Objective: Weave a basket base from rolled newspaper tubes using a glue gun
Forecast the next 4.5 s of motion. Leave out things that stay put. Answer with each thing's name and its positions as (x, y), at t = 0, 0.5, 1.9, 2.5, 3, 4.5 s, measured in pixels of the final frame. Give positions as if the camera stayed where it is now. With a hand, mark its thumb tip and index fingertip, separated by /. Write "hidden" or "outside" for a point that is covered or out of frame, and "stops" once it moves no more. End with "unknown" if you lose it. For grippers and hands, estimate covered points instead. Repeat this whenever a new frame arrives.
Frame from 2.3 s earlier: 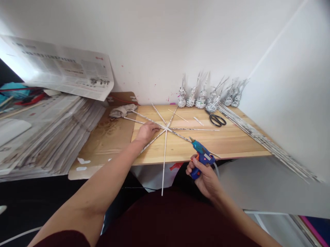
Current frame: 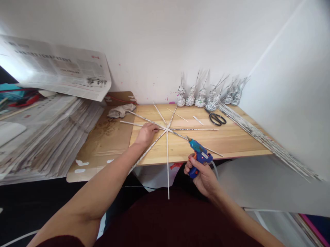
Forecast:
blue hot glue gun: (201, 153) (199, 153) (200, 153) (203, 157) (197, 162) (94, 162)
left hand: (157, 130)/(159, 131) (158, 130)/(160, 131) (158, 131)/(160, 131) (153, 130)/(152, 131) (124, 156)/(124, 151) (80, 197)/(92, 184)
right hand: (192, 158)/(191, 156) (190, 157)/(190, 157) (189, 157)/(190, 158) (192, 162)/(193, 162) (187, 167)/(189, 166) unknown

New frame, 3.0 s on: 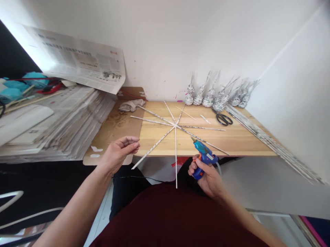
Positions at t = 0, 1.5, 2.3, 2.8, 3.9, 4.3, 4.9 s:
blue hot glue gun: (206, 155) (113, 146) (107, 138) (103, 133) (105, 131) (106, 131) hidden
left hand: (139, 145)/(138, 140) (103, 175)/(110, 166) unknown

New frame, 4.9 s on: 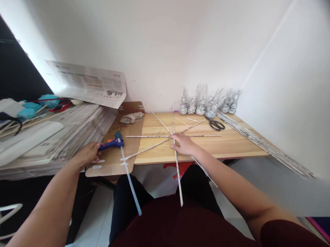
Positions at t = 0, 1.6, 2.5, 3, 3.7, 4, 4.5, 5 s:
thin wooden stick: (182, 122) (193, 119) (205, 120) (215, 121) (156, 138) (154, 143) (137, 142) (89, 158)
short paper tube offcut: (192, 120) (198, 117) (210, 126) (219, 132) (162, 156) (156, 157) (131, 162) (76, 183)
right hand: (171, 146)/(168, 140) (201, 118)/(199, 117) unknown

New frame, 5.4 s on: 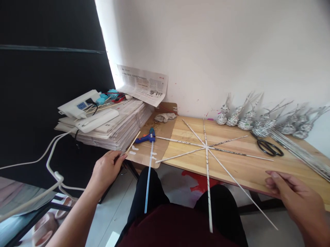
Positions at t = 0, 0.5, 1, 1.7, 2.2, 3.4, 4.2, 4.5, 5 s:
thin wooden stick: (131, 145) (144, 117) hidden hidden hidden hidden hidden hidden hidden
short paper tube offcut: hidden hidden hidden (142, 138) hidden (166, 125) stops
left hand: (125, 155)/(124, 158) (135, 123)/(133, 124) (121, 98)/(121, 99) (152, 141)/(150, 137) unknown

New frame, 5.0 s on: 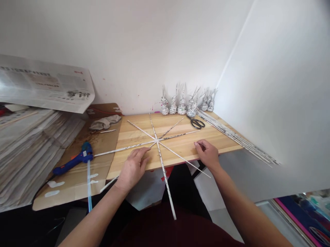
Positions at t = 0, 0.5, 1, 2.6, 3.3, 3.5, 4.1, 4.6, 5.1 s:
black scissors: (195, 123) (196, 123) (203, 127) (206, 129) stops
left hand: (147, 157)/(151, 150) (154, 154)/(156, 144) (154, 154)/(154, 148) (153, 153)/(154, 150) (152, 154)/(154, 150) (154, 154)/(157, 150) (152, 150)/(155, 145) (142, 146)/(146, 144) (142, 150)/(145, 147)
right hand: (196, 143)/(197, 147) (199, 126)/(199, 125) (209, 131)/(206, 129) unknown

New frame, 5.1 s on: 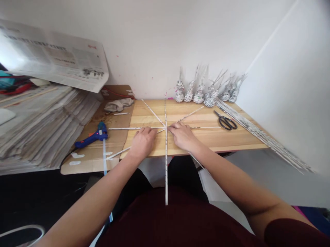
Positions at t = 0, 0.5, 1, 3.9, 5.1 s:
left hand: (153, 136)/(157, 133) (155, 131)/(160, 127) (165, 128)/(164, 129) (164, 128)/(164, 126) (164, 128)/(164, 126)
right hand: (174, 133)/(167, 129) (172, 131)/(169, 126) (172, 131)/(165, 127) (192, 153)/(184, 154) (259, 103)/(258, 103)

